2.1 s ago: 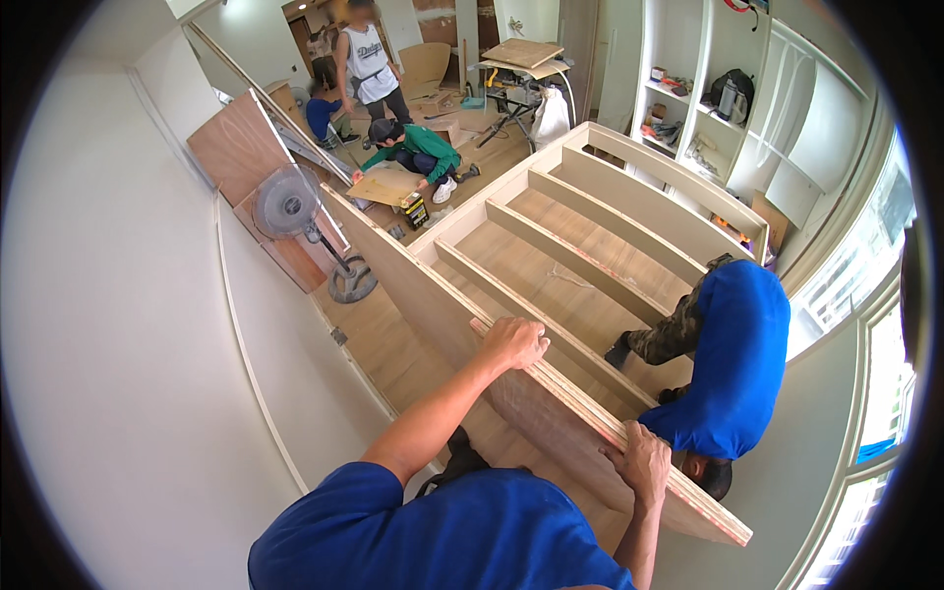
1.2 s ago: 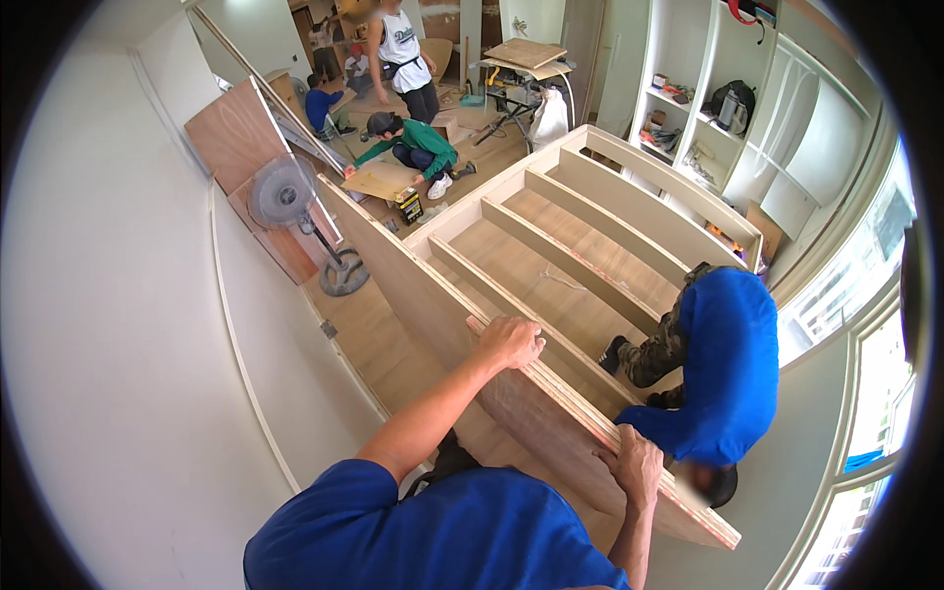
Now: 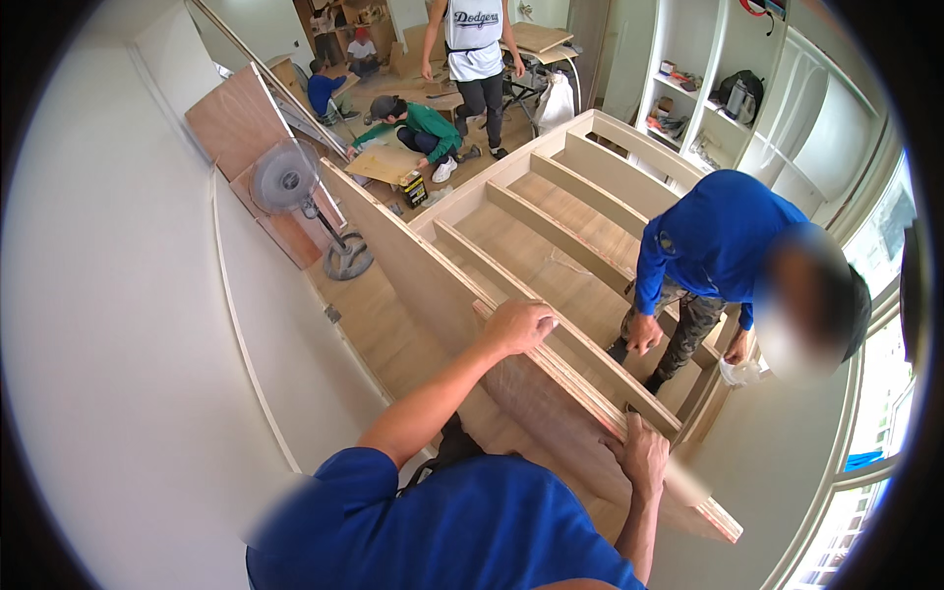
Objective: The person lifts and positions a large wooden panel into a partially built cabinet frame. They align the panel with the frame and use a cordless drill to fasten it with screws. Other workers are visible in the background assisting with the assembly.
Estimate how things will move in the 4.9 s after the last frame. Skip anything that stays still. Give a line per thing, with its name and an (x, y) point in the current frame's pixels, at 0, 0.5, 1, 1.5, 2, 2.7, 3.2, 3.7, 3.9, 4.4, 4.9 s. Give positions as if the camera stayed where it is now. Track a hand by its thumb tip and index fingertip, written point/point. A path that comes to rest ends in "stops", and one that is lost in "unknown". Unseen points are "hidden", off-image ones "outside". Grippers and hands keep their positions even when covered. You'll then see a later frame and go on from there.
large plywood panel: (494, 358) (496, 350) (501, 354) (501, 359) (584, 423) (610, 440) (604, 433) (605, 433) (607, 428) (605, 436) (662, 494)
left hand: (552, 322)/(543, 320) (520, 402)/(529, 367) (526, 430)/(541, 392) (500, 367)/(489, 343) (543, 385)/(564, 345) (546, 384)/(574, 350) (548, 385)/(575, 349) (547, 382)/(569, 350) (550, 384)/(573, 352) (557, 394)/(589, 359) (660, 485)/(696, 457)
right hand: (603, 442)/(632, 432) (603, 442)/(632, 432) (605, 444)/(634, 433) (605, 441)/(632, 426) (588, 433)/(615, 417) (744, 516)/(754, 539) (740, 513)/(737, 519) (740, 517)/(736, 517) (739, 521)/(737, 520) (740, 521)/(741, 518) (734, 512)/(737, 513)

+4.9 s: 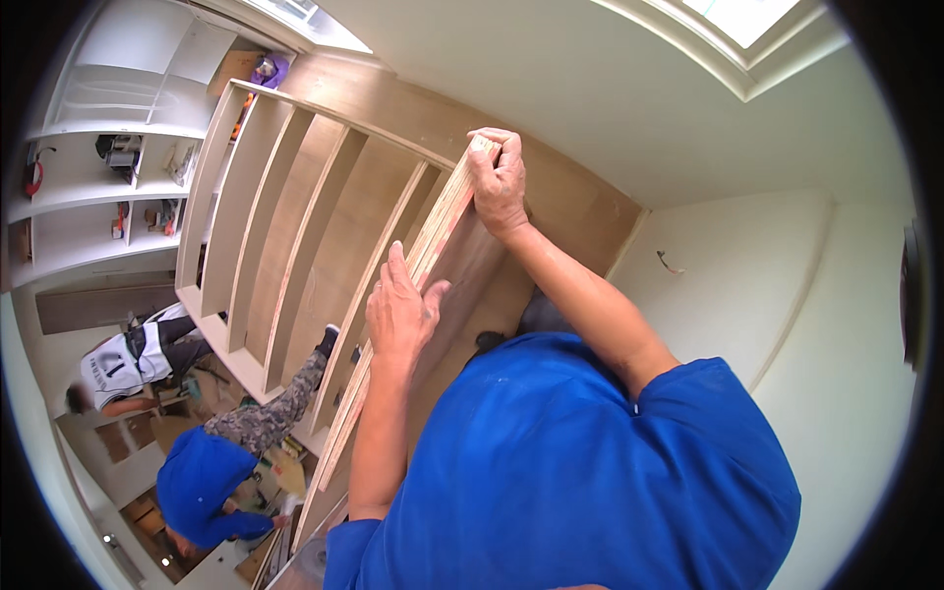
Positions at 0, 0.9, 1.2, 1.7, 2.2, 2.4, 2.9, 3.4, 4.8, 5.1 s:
large plywood panel: (440, 302) (440, 261) (445, 256) (452, 266) (450, 267) (455, 263) (448, 279) (438, 268) (384, 410) (391, 416)
left hand: (437, 290)/(393, 252) (436, 306)/(404, 286) (436, 308)/(404, 289) (437, 314)/(402, 297) (432, 316)/(400, 302) (432, 319)/(400, 306) (441, 318)/(406, 304) (444, 310)/(409, 295) (450, 248)/(430, 242) (469, 264)/(425, 243)
right hand: (473, 148)/(478, 136) (476, 221)/(474, 179) (500, 220)/(489, 174) (511, 213)/(506, 185) (511, 211)/(507, 186) (508, 216)/(507, 188) (517, 215)/(502, 178) (472, 195)/(477, 179) (480, 244)/(427, 204) (474, 235)/(455, 199)

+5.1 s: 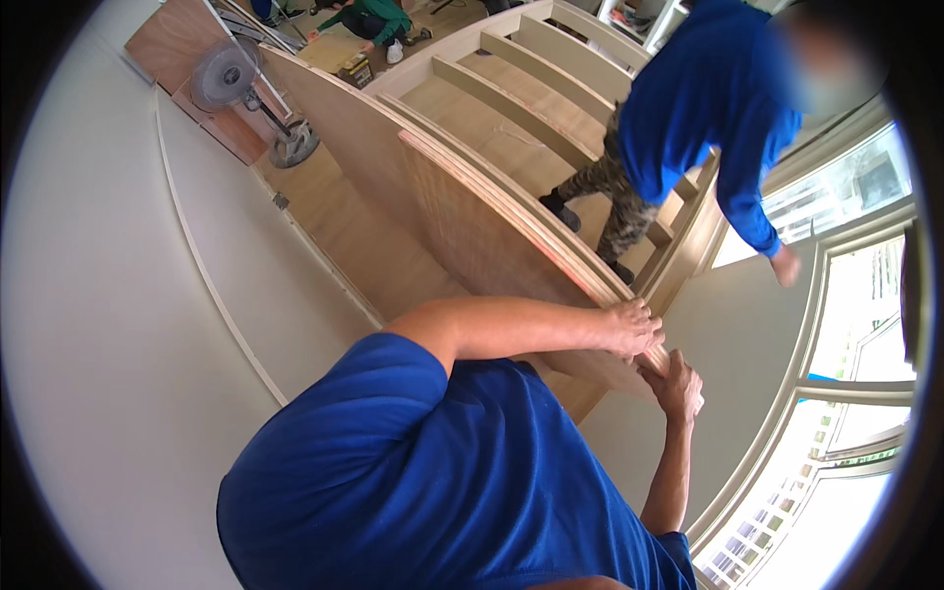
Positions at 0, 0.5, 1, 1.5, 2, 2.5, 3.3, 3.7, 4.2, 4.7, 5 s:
large plywood panel: (472, 236) (475, 255) (473, 256) (449, 217) (446, 211) (429, 201) (433, 192) (439, 184) (451, 184) stops
cardboard box of screws: hidden hidden hidden outside outside outside outside outside (318, 10) outside (355, 10)
left hand: (628, 369)/(650, 340) (527, 224)/(501, 205) (523, 214)/(502, 206) (519, 215)/(500, 208) (521, 219)/(503, 211) (519, 222)/(498, 212) (258, 69)/(271, 86) (218, 39)/(241, 29) (223, 49)/(250, 34) (253, 53)/(263, 46) (252, 109)/(272, 96)
right hand: (641, 374)/(671, 369) (640, 379)/(669, 373) (639, 381)/(668, 373) (634, 383)/(665, 375) (604, 352)/(629, 317) (514, 256)/(531, 231) (510, 263)/(530, 241) (513, 256)/(532, 233) stops

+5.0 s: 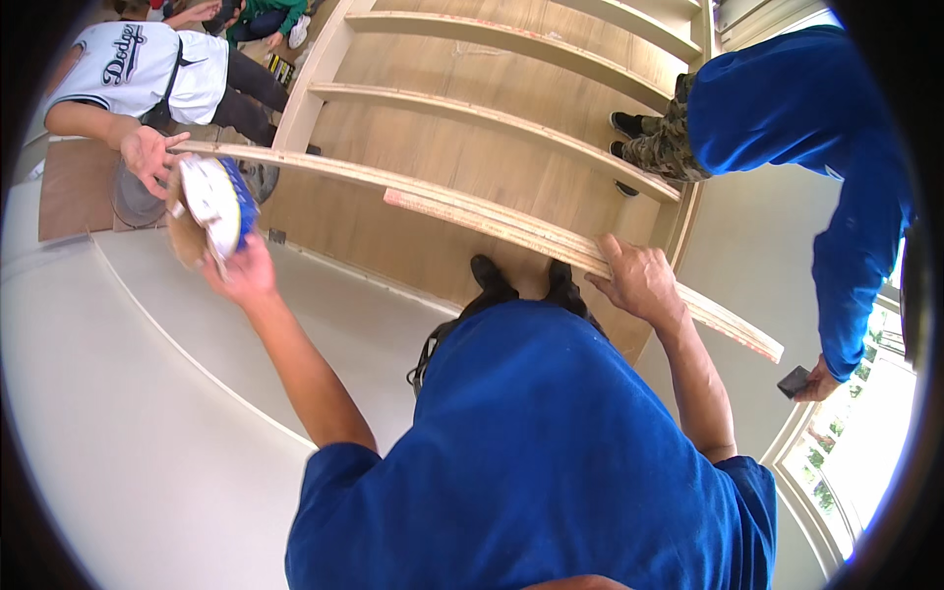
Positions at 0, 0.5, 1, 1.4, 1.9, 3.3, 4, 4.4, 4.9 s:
large plywood panel: (487, 218) (456, 208) (449, 254) (438, 287) (473, 324) (317, 271) (418, 306) (363, 302) (271, 246)
cardboard box of screws: (209, 211) (171, 302) (127, 383) (252, 312) (419, 311) (781, 354) (725, 213) stops
left hand: (202, 256)/(208, 218) (283, 257)/(261, 214) (281, 275)/(257, 206) (328, 268)/(316, 173) (331, 203)/(391, 171) (755, 334)/(770, 294) (290, 170)/(320, 141) (349, 274)/(341, 270) (365, 288)/(342, 253)
right hand: (593, 278)/(605, 247) (571, 264)/(583, 228) (516, 299)/(530, 265) (486, 324)/(495, 290) (441, 321)/(449, 279) (428, 307)/(416, 266) (447, 345)/(446, 325) (453, 364)/(453, 326) (451, 344)/(467, 296)

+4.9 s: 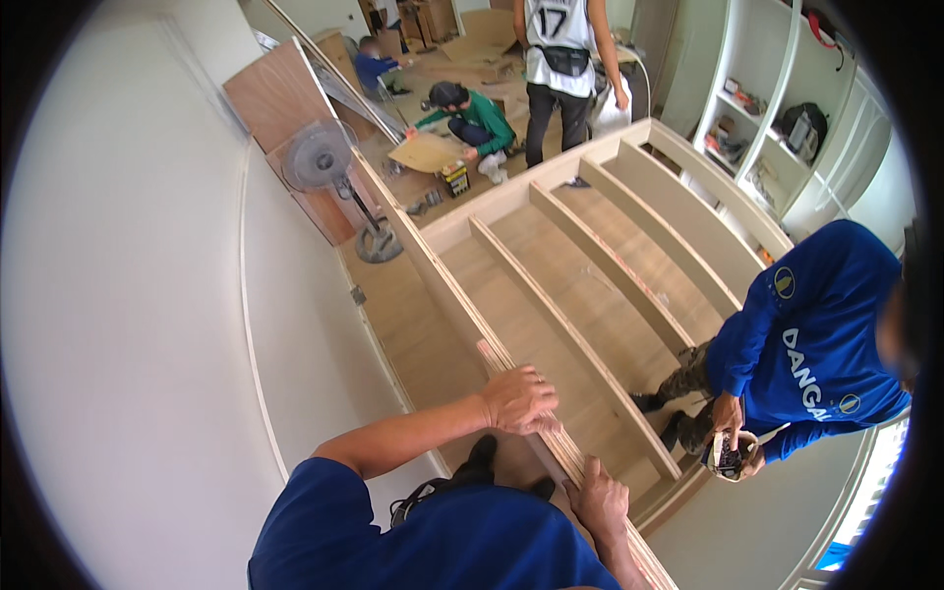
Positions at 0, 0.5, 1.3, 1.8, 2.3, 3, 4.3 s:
large plywood panel: (501, 376) (506, 372) (559, 427) (555, 415) (557, 418) (561, 423) (538, 395)
left hand: (555, 435)/(545, 410) (589, 475)/(599, 442) (578, 440)/(607, 392) (533, 410)/(549, 384) (537, 417)/(547, 392) stops
right hand: (565, 487)/(591, 466) (576, 489)/(602, 471) (583, 485)/(606, 470) (591, 482)/(613, 466) stops

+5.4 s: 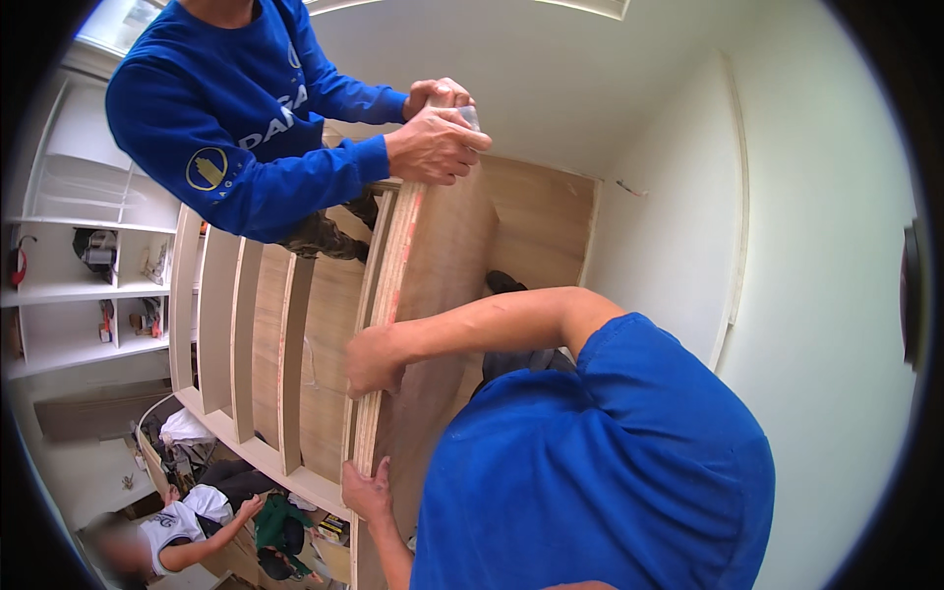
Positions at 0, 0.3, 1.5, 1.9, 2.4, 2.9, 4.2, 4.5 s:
large plywood panel: (406, 376) (403, 382) (390, 444) (392, 450) (395, 457) (402, 457) (401, 475) (398, 478)
left hand: (387, 461)/(358, 470) (391, 460)/(363, 470) (402, 444)/(378, 454) (401, 441)/(378, 449) stops
right hand: (398, 389)/(371, 384) (401, 389)/(376, 383) (411, 379)/(386, 369) (412, 372)/(385, 364) (410, 375)/(381, 365) stops

